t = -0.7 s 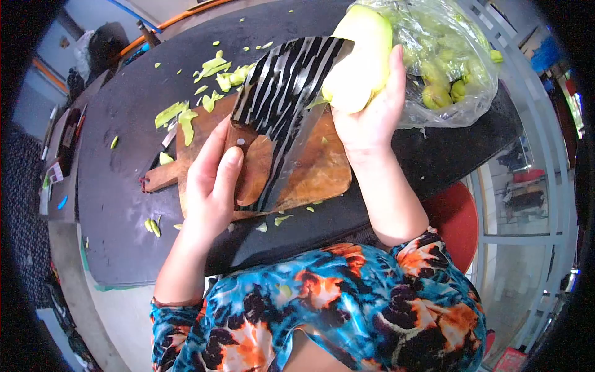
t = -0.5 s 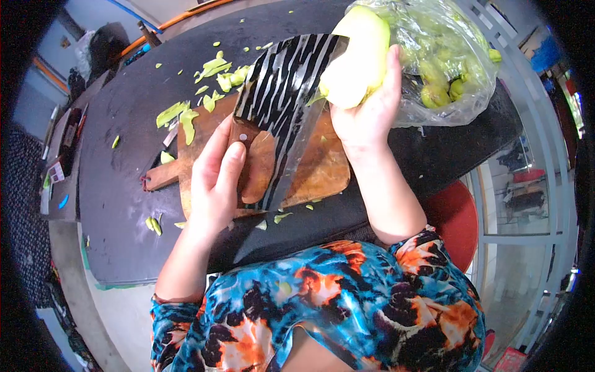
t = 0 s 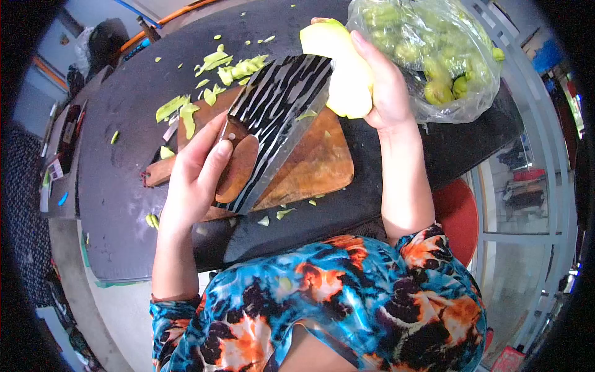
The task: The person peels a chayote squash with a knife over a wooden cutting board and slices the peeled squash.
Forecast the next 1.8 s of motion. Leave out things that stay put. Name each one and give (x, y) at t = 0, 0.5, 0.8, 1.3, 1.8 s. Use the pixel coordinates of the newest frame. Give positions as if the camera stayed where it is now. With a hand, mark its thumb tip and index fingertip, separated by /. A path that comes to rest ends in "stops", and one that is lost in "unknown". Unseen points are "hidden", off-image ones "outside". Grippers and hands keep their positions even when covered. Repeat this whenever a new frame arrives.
black striped cleaver with wooden handle: (270, 118) (279, 115) (289, 116) (284, 125) (225, 127)
peeled pale green chayote: (342, 67) (348, 59) (353, 59) (364, 52) (295, 69)
left hand: (226, 143)/(229, 115) (240, 145)/(243, 115) (254, 146)/(259, 116) (247, 142)/(253, 117) (203, 123)/(200, 116)
right hand: (358, 33)/(317, 29) (385, 41)/(354, 32) (397, 50)/(363, 35) (398, 47)/(370, 31) (327, 33)/(279, 38)

